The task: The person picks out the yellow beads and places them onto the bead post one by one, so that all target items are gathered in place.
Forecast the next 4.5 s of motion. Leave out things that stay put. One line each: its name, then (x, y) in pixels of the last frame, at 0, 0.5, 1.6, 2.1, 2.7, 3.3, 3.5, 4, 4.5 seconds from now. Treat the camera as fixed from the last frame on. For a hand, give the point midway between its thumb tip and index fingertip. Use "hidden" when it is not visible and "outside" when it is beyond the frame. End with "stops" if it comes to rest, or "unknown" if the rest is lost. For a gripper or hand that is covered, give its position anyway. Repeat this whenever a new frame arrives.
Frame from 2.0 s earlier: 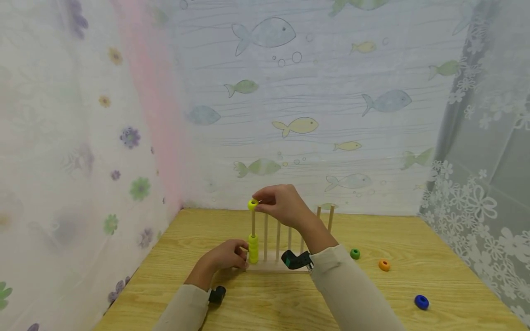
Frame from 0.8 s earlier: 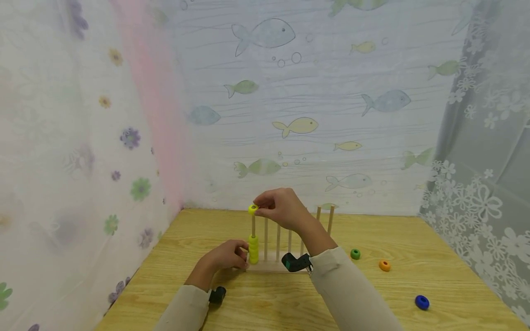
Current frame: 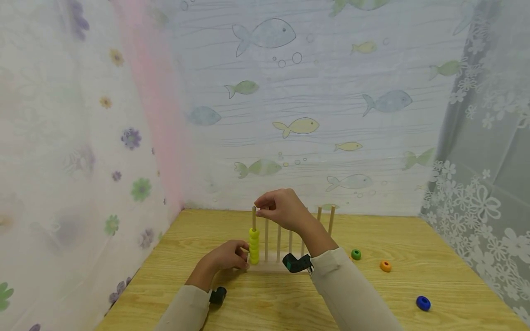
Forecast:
right hand: (253, 211) (253, 208) (268, 219) (284, 233) (303, 246) (325, 264) (332, 269) (344, 284) (344, 288)

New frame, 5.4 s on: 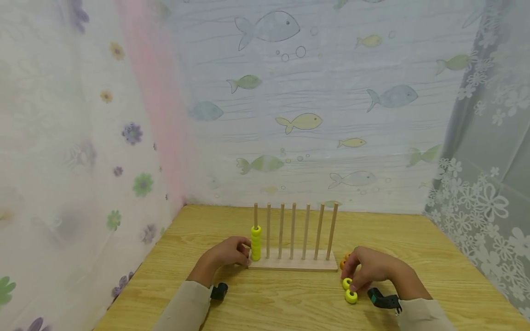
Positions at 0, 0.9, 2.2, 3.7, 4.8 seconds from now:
yellow bead: (347, 283) (346, 273) (340, 255) (317, 232) (305, 216)
right hand: (343, 284) (341, 273) (333, 256) (312, 233) (303, 218)

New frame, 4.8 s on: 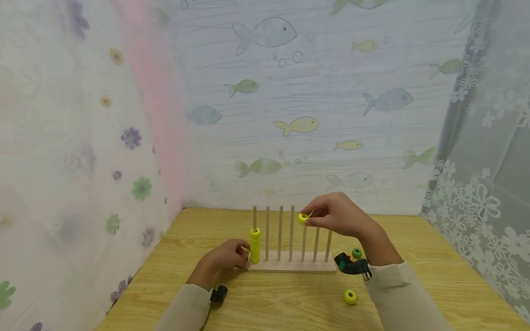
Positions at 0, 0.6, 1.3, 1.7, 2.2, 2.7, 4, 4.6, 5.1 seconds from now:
yellow bead: (303, 218) (293, 211) (277, 204) (266, 202) (260, 202) (256, 203) stops
right hand: (301, 220) (290, 214) (274, 206) (263, 205) (257, 203) (254, 204) stops

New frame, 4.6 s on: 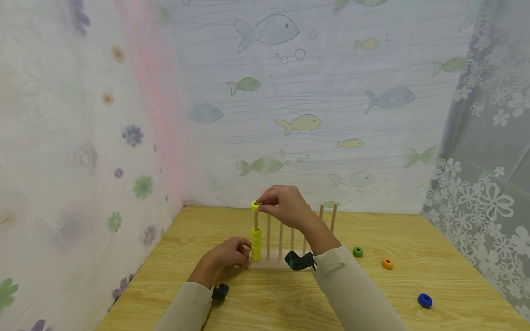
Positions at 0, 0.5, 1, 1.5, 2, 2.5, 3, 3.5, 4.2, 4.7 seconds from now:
yellow bead: (256, 206) (255, 206) (257, 228) stops
right hand: (255, 207) (254, 204) (255, 202) (261, 208) (269, 216) (284, 227) (294, 235) (305, 244) (317, 254) (335, 266)

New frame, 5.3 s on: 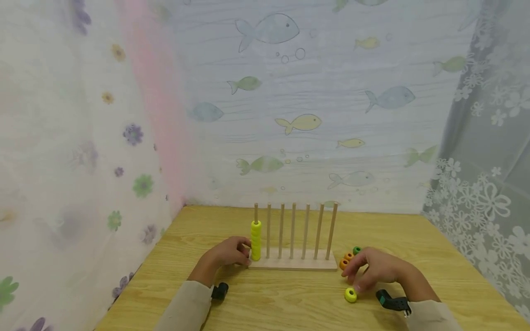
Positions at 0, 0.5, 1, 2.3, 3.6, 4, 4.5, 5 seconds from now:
yellow bead: (350, 294) (346, 292) (338, 288) (334, 286) (323, 267) (321, 253) (315, 240) (306, 222)
right hand: (347, 279) (344, 286) (336, 284) (333, 286) (321, 268) (318, 255) (312, 243) (302, 226)

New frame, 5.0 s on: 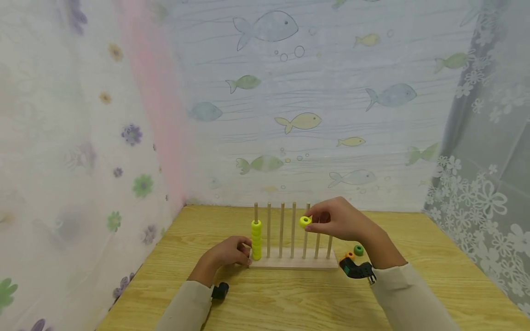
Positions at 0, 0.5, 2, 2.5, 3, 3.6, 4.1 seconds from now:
yellow bead: (306, 222) (297, 214) (268, 200) (261, 200) stops
right hand: (302, 226) (294, 218) (265, 204) (258, 204) stops

